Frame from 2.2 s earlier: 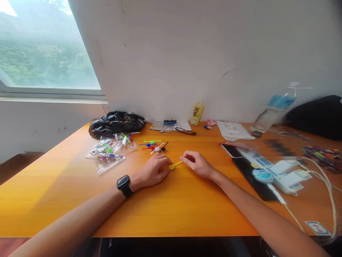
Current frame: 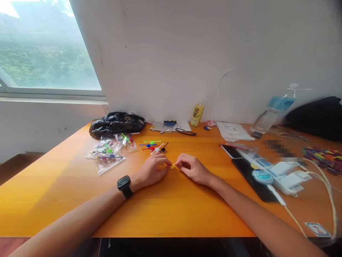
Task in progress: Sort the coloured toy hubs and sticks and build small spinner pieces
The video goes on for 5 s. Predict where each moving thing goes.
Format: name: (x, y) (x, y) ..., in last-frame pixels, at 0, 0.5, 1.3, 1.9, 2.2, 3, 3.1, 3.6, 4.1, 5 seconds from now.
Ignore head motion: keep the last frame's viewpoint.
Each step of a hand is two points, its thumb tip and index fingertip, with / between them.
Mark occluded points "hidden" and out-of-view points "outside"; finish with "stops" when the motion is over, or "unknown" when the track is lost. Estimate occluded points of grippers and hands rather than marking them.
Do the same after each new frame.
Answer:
black toy spinner: (163, 150) (163, 150) (163, 150) (163, 150) (163, 150) (163, 149) (163, 150) (179, 164) (180, 163) (182, 160)
left hand: (169, 166)/(173, 168) (165, 169)/(172, 169) (166, 161)/(171, 154) (154, 145)/(153, 140) (153, 141)/(153, 139) (164, 139)/(166, 145) (167, 141)/(168, 148) (188, 174)/(187, 164) (185, 161)/(188, 152) (158, 119)/(156, 120)
right hand: (179, 166)/(176, 168) (177, 167)/(176, 169) (182, 154)/(179, 157) (184, 158)/(183, 149) (182, 156)/(181, 147) (180, 137)/(176, 143) (179, 138)/(176, 144) (178, 140)/(176, 145) (183, 132)/(177, 142) (183, 130)/(180, 136)

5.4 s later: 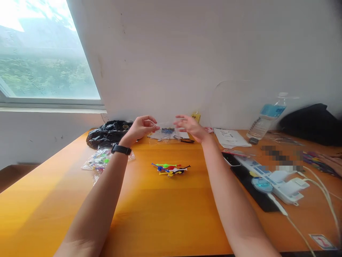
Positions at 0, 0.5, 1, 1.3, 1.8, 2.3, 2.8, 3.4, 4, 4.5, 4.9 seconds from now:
small clear zip bag: (163, 133) (165, 136) (166, 140) (167, 140) (159, 137) (160, 132) (161, 133) (160, 127) (158, 140) (153, 149) (159, 144)
left hand: (160, 128)/(157, 125) (158, 133)/(157, 129) (161, 138)/(158, 138) (160, 135)/(160, 133) (155, 124)/(163, 129) (158, 128)/(163, 129) (159, 126)/(162, 126) (151, 137)/(150, 137) (146, 128)/(157, 129) (154, 165)/(174, 146) (154, 161)/(169, 139)
right hand: (176, 122)/(175, 118) (176, 138)/(177, 136) (177, 141)/(179, 140) (177, 137)/(178, 135) (173, 130)/(172, 128) (174, 134)/(166, 125) (181, 144)/(165, 125) (185, 135)/(171, 114) (186, 162)/(163, 143) (178, 168)/(160, 153) (170, 153)/(160, 143)

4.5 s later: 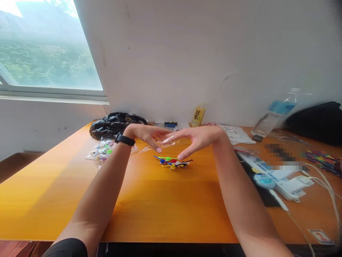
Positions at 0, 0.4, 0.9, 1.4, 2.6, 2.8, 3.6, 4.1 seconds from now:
green toy spinner: (168, 158) (168, 158) (168, 158) (170, 145) (161, 145) (162, 143) (155, 139) (161, 140)
small clear zip bag: (158, 141) (163, 136) (152, 132) (154, 131) (162, 139) (163, 136) (161, 131) (164, 129)
left hand: (159, 156)/(179, 139) (157, 154)/(173, 132) (148, 147)/(155, 125) (147, 146)/(155, 127) (156, 145)/(165, 130) (158, 142)/(164, 130) (160, 120)/(167, 120) (161, 119)/(174, 125)
right hand: (183, 160)/(165, 145) (175, 145)/(164, 135) (174, 163)/(175, 159) (173, 145)/(175, 146) (170, 134)/(170, 136) (172, 132)/(172, 134) (171, 125)/(171, 126) (176, 124)/(175, 125)

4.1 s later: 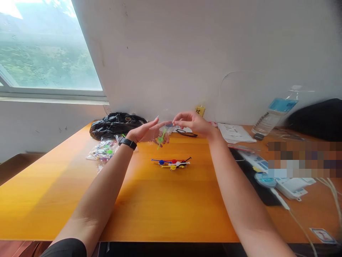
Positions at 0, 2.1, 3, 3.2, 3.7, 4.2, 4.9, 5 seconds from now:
green toy spinner: (160, 139) (155, 131) (161, 153) (161, 154) (161, 153) (159, 153) (157, 149) (157, 150)
blue toy spinner: (161, 162) (180, 123) (176, 123) (176, 128) (175, 134) (169, 139) (166, 148) (166, 148)
small clear zip bag: (164, 128) (158, 124) (171, 149) (173, 150) (171, 148) (169, 148) (165, 146) (166, 145)
left hand: (160, 118)/(173, 125) (158, 116)/(162, 119) (175, 158)/(175, 148) (175, 159)/(176, 148) (175, 159)/(174, 144) (176, 157)/(173, 143) (173, 151)/(170, 140) (173, 153)/(171, 141)
right hand: (176, 124)/(174, 125) (177, 118)/(176, 117) (178, 111)/(178, 116) (175, 118)/(176, 122) (174, 123)/(181, 128) (167, 121)/(170, 129) (163, 129)/(174, 137) (164, 130)/(175, 137)

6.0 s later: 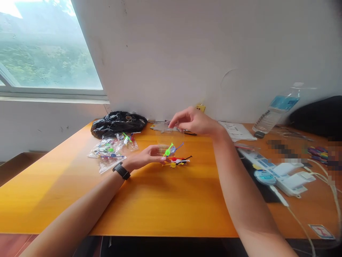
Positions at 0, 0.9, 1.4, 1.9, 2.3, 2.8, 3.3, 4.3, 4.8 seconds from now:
green toy spinner: (167, 152) (157, 152) (150, 143) (150, 144) (153, 148) (156, 151) stops
blue toy spinner: (173, 150) (162, 152) (155, 142) (155, 142) (157, 145) (161, 149) (161, 150) (159, 146) (160, 147)
red toy spinner: (174, 158) (174, 158) (174, 159) (175, 138) (176, 114) (157, 129) (163, 145) (160, 141) (162, 143)
white toy spinner: (178, 161) (178, 161) (178, 161) (178, 161) (178, 161) (178, 161) (178, 161) (175, 160) (175, 121)
small clear zip bag: (170, 141) (158, 141) (146, 134) (146, 134) (150, 136) (156, 140) (158, 141) (153, 138) (155, 139)
left hand: (168, 160)/(175, 150) (166, 153)/(170, 146) (160, 145)/(159, 137) (161, 146)/(159, 138) (165, 147)/(163, 139) (169, 151)/(168, 144) (171, 152)/(170, 149) (167, 148)/(166, 143) (169, 149)/(167, 144)
right hand: (177, 124)/(170, 126) (159, 121)/(155, 119) (178, 159)/(177, 155) (169, 157)/(171, 156) (176, 108)/(178, 105) (158, 121)/(158, 125) (162, 129)/(162, 133) (178, 164)/(180, 158) (176, 122)/(179, 126)

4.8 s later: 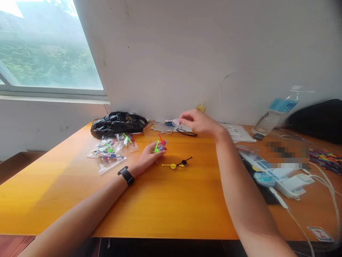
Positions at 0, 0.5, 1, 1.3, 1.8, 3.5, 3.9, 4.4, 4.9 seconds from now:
yellow toy spinner: (173, 166) (173, 166) (173, 166) (173, 166) (173, 166) (173, 166) (173, 166) (172, 167) (173, 153)
green toy spinner: (156, 151) (159, 153) (159, 153) (159, 152) (159, 152) (170, 147) (169, 155) (169, 155) (166, 154)
blue toy spinner: (161, 148) (163, 151) (163, 151) (164, 150) (163, 150) (176, 144) hidden hidden hidden
red toy spinner: (163, 143) (166, 146) (166, 147) (166, 146) (166, 146) (178, 140) (175, 153) hidden hidden
white toy spinner: (176, 122) (167, 126) (160, 134) (161, 139) (156, 150) (166, 144) hidden hidden hidden
small clear zip bag: (156, 140) (159, 142) (160, 142) (160, 143) (159, 142) (172, 140) (167, 151) (167, 151) (162, 144)
left hand: (169, 150)/(167, 145) (172, 154)/(170, 151) (172, 154)/(170, 152) (171, 153)/(169, 152) (170, 153)/(168, 151) (64, 125)/(66, 130) (134, 118)/(136, 116) (160, 137)/(161, 138) (163, 139)/(163, 136)
right hand: (178, 123)/(180, 128) (169, 121)/(166, 125) (163, 129)/(160, 133) (164, 131)/(161, 135) (158, 131)/(158, 136) (177, 130)/(174, 132) (174, 133)/(171, 135) (176, 166)/(176, 163) unknown

